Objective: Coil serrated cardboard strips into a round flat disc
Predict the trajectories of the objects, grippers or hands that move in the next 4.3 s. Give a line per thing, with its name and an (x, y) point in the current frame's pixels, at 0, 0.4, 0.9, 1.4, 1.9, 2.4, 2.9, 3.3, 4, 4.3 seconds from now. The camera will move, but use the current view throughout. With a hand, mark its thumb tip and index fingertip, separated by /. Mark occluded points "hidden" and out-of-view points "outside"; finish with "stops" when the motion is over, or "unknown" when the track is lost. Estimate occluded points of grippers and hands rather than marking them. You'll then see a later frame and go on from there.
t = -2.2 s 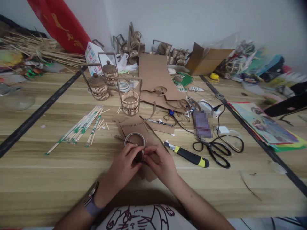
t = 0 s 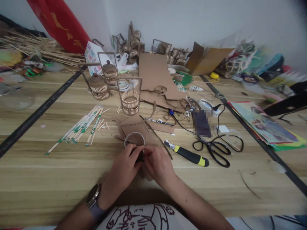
white tape backing scrap: hidden hidden hidden hidden hidden hidden (145, 152) (165, 141) (156, 142) (156, 142)
left hand: (135, 159)/(144, 148) (136, 159)/(143, 146) (135, 159)/(142, 146) (136, 160)/(143, 148) (135, 160)/(143, 147) (136, 160)/(142, 147) (137, 160)/(144, 148) (138, 161)/(144, 148) (136, 155)/(138, 144) (141, 157)/(141, 144)
right hand: (148, 155)/(143, 152) (149, 156)/(145, 155) (148, 157)/(144, 156) (149, 156)/(145, 156) (154, 154)/(151, 152) (149, 156)/(147, 155) (153, 155)/(151, 154) (167, 142)/(165, 142) (138, 159)/(138, 161) (143, 155)/(144, 164)

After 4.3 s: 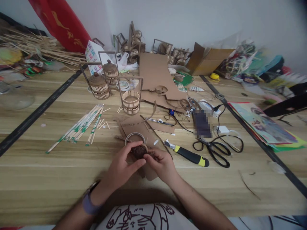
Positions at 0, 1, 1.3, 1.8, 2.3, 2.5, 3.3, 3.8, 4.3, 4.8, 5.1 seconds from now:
coiled cardboard disc: (139, 151) (132, 145) (133, 147) (136, 155) (138, 159) (138, 160) (138, 160) (139, 168) (142, 172) (141, 162) (139, 158)
left hand: (142, 157)/(141, 144) (134, 145)/(132, 133) (136, 148)/(134, 139) (141, 158)/(139, 150) (141, 162)/(141, 156) (141, 164)/(142, 158) (140, 157)/(146, 147) (145, 176)/(150, 172) (143, 185)/(147, 177) (148, 168)/(148, 164) (147, 161)/(145, 156)
right hand: (144, 155)/(144, 164) (145, 160)/(145, 165) (151, 156)/(147, 160) (151, 155)/(148, 159) (147, 159)/(147, 162) (145, 161)/(148, 163) (138, 166)/(148, 163) (138, 174)/(136, 167) (143, 182)/(141, 170) (151, 153)/(152, 153) (153, 148)/(156, 146)

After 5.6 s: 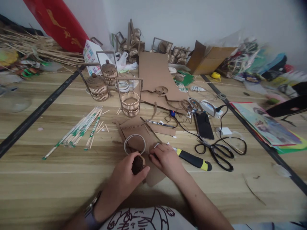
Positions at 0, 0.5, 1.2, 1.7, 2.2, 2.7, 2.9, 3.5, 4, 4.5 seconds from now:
coiled cardboard disc: (138, 165) (135, 160) (141, 164) (143, 163) (142, 163) (141, 163) (140, 161) (144, 163) (145, 164) (142, 162)
long serrated cardboard strip: (148, 153) (166, 132) (178, 136) (183, 136) (181, 135) (172, 139) (172, 139) (152, 134) (153, 135) (157, 131)
left hand: (146, 166)/(141, 156) (141, 160)/(136, 150) (150, 168)/(148, 154) (150, 168)/(149, 154) (150, 167)/(149, 153) (148, 166)/(149, 153) (145, 164)/(145, 148) (145, 165)/(149, 150) (147, 167)/(149, 151) (144, 165)/(144, 153)
right hand: (151, 155)/(152, 156) (166, 138)/(164, 138) (162, 146)/(164, 146) (154, 157)/(161, 144) (152, 157)/(157, 142) (151, 158)/(154, 143) (148, 160)/(152, 145) (145, 160)/(152, 168) stops

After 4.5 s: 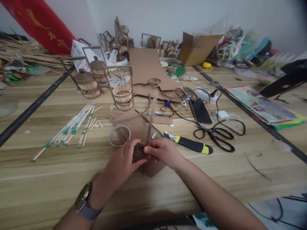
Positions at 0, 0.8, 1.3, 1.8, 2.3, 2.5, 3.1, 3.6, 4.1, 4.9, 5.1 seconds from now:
coiled cardboard disc: (139, 152) (139, 151) (139, 150) (139, 150) (139, 151) (139, 151) (137, 145) (137, 148) (139, 149) (139, 149) (121, 140)
long serrated cardboard strip: (152, 118) (151, 118) (153, 118) (158, 122) (159, 126) (158, 129) (166, 130) (162, 137) (160, 142) (162, 143) (148, 131)
left hand: (143, 156)/(141, 143) (140, 152)/(139, 137) (134, 153)/(142, 137) (133, 151)/(144, 141) (133, 151)/(144, 142) (135, 151)/(143, 145) (138, 148)/(131, 130) (130, 152)/(135, 138) (131, 152)/(140, 139) (136, 152)/(139, 135) (130, 141)/(122, 128)
right hand: (142, 147)/(150, 156) (141, 143)/(148, 152) (140, 146)/(148, 153) (140, 147)/(148, 153) (138, 149)/(146, 154) (136, 153)/(144, 155) (140, 144)/(146, 152) (133, 155)/(145, 165) (135, 153)/(147, 163) (136, 153)/(142, 162) (133, 153)/(135, 147)

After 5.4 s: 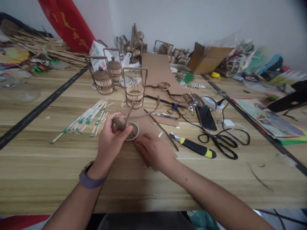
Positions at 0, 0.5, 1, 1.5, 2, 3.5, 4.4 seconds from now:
coiled cardboard disc: (119, 124) (141, 142) (149, 157) (149, 157) (151, 157) (146, 146) (147, 147)
long serrated cardboard strip: (130, 113) (164, 141) (176, 166) (176, 164) (180, 165) (174, 156) (175, 158)
white tape roll: (130, 131) (142, 123) (152, 132) (149, 132) (137, 130) stops
small piece of white double-sided tape: hidden hidden hidden (160, 134) (162, 134) (160, 140) (156, 139)
left hand: (132, 125)/(121, 114) (148, 151)/(147, 133) (152, 169)/(154, 151) (152, 167)/(153, 150) (154, 167)/(154, 151) (152, 152)/(152, 137) (153, 155)/(151, 139)
right hand: (139, 144)/(137, 145) (150, 131)/(146, 129) (169, 128)/(163, 121) (164, 132)/(158, 125) (166, 133)/(163, 128) (162, 141)/(161, 127) (155, 145)/(158, 127)

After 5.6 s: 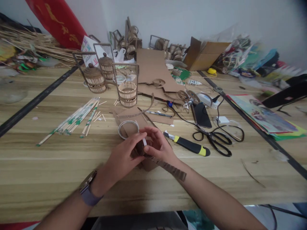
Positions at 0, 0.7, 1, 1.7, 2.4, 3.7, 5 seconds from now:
coiled cardboard disc: (141, 147) (145, 152) (144, 155) (139, 145) stops
long serrated cardboard strip: (169, 168) (175, 179) (175, 180) (165, 175) (164, 175) (161, 175) (161, 169)
small piece of white double-sided tape: (145, 142) (151, 152) (148, 148) (144, 141) (143, 140) (142, 140) (146, 142)
left hand: (142, 152)/(146, 136) (144, 156)/(150, 138) (144, 156)/(152, 142) (138, 150)/(145, 134) (137, 152)/(144, 135) (136, 151)/(142, 135) (136, 151)/(142, 132)
right hand: (144, 148)/(145, 130) (146, 142)/(147, 134) (146, 147)/(147, 131) (148, 141)/(149, 132) (147, 144)/(143, 135) (148, 145)/(142, 137) (154, 142)/(151, 136)

